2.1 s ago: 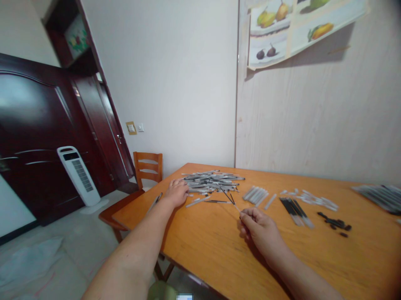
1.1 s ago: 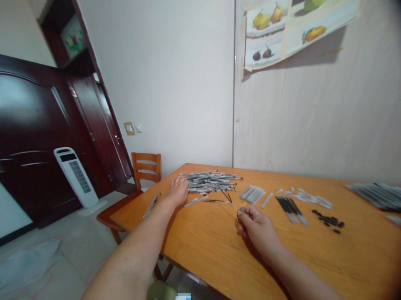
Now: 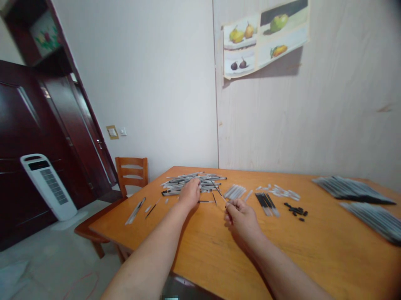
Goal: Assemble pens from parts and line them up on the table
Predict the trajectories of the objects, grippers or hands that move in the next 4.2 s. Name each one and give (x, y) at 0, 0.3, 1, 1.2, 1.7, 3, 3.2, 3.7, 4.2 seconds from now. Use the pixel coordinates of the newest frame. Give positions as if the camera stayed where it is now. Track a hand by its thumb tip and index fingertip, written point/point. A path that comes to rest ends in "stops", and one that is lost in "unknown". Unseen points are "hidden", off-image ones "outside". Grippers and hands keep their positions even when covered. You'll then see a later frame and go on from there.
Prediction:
thin black ink refill: (221, 194) (231, 183) (280, 186) (282, 197) (295, 183) (297, 196) (294, 198) (288, 203) (294, 201)
translucent pen barrel with black end: hidden hidden (258, 210) (263, 210) (264, 212) (264, 199) (268, 202) (276, 208) (277, 206)
left hand: (200, 188)/(202, 187) (212, 182)/(213, 180) (264, 182)/(259, 184) (271, 185)/(265, 188) (274, 196)/(275, 191) (265, 200)/(273, 198) (271, 203)/(278, 203) (283, 210)/(288, 217) (283, 209)/(288, 216)
right hand: (226, 204)/(228, 208) (236, 195)/(238, 199) (297, 200)/(300, 206) (293, 205)/(297, 211) (322, 189)/(324, 195) (321, 195)/(324, 202) (313, 197)/(316, 205) (295, 207)/(287, 210) (300, 200)/(300, 203)

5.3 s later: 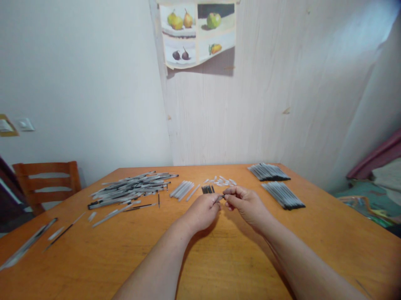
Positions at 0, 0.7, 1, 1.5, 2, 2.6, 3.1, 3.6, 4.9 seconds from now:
translucent pen barrel with black end: (216, 201) (217, 201) (217, 201) (218, 203) (218, 205) (218, 205) (218, 204) (218, 202) (214, 215)
left hand: (220, 204)/(227, 208) (220, 205)/(226, 210) (220, 205)/(227, 210) (221, 207)/(229, 210) (222, 208)/(228, 212) (222, 207)/(228, 212) (222, 207)/(227, 212) (225, 206)/(229, 211) (228, 203)/(227, 209)
right hand: (225, 197)/(224, 197) (224, 199)/(223, 200) (224, 199)/(222, 199) (224, 195)/(229, 207) (224, 196)/(230, 206) (224, 197)/(230, 207) (224, 198)/(228, 206) (225, 196)/(226, 203) (227, 191)/(231, 198)

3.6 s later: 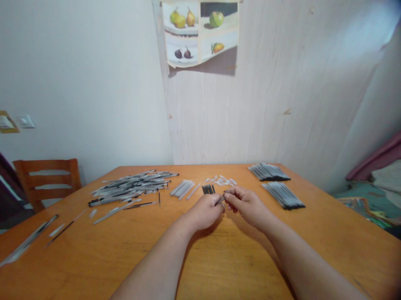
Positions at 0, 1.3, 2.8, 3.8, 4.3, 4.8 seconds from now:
translucent pen barrel with black end: (218, 201) (214, 213) (225, 200) (228, 197) (226, 191) (215, 188)
left hand: (226, 205)/(229, 210) (228, 202)/(228, 208) (165, 191)/(167, 191) (146, 193)/(148, 195) (189, 178)/(188, 179) (198, 187)/(197, 185)
right hand: (225, 195)/(226, 202) (228, 190)/(232, 197) (235, 187)/(234, 192) (239, 186)/(239, 189) (239, 184)/(238, 187) (235, 185)/(235, 189)

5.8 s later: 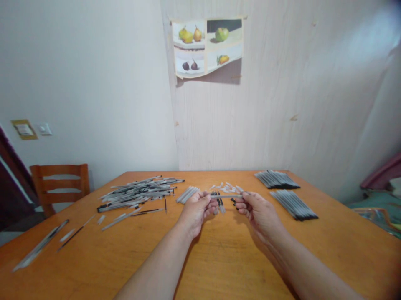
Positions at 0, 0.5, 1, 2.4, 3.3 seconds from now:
right hand: (242, 194)/(242, 197) (239, 196)/(239, 198) (239, 196)/(240, 198) (244, 193)/(243, 196) (237, 208)/(242, 216)

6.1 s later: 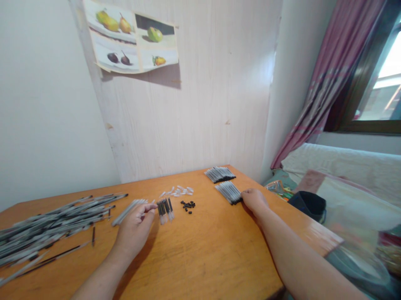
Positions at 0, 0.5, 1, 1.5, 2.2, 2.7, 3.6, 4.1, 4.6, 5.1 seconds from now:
empty translucent pen barrel: hidden hidden hidden hidden (145, 216) (146, 214) (148, 206) (152, 214) (150, 215) (143, 216)
left hand: (154, 210)/(158, 208) (154, 210)/(157, 208) (149, 207)/(152, 205) (145, 210)/(151, 209) (122, 213)/(127, 212) (137, 222)/(137, 222) (137, 221)/(139, 221) (148, 215)/(146, 213) (147, 204)/(150, 211) (143, 204)/(145, 211)

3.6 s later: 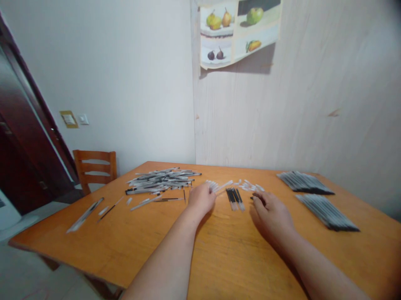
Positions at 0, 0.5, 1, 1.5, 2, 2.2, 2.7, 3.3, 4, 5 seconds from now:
empty translucent pen barrel: (222, 187) (229, 194) (228, 195) (220, 193) (221, 194) (220, 193) (222, 195) (229, 198) (231, 199) (223, 193)
thin black ink refill: hidden hidden hidden (240, 197) (245, 198) (247, 199) (247, 200) (240, 201) (246, 183) (251, 191)
left hand: (212, 195)/(213, 196) (226, 194)/(224, 192) (227, 184)/(226, 191) (221, 183)/(221, 189) (222, 183)/(221, 189) (223, 184)/(222, 190) (225, 186)/(223, 192) (229, 189)/(231, 191) (232, 190)/(233, 193) (229, 198)/(233, 200)
right hand: (256, 199)/(253, 196) (247, 204)/(243, 202) (246, 202)/(240, 201) (249, 208)/(245, 209) (250, 207)/(254, 212) (253, 207)/(255, 212) (260, 213)/(260, 214) (246, 211)/(248, 216) (263, 188)/(265, 191) (272, 190)/(276, 192)

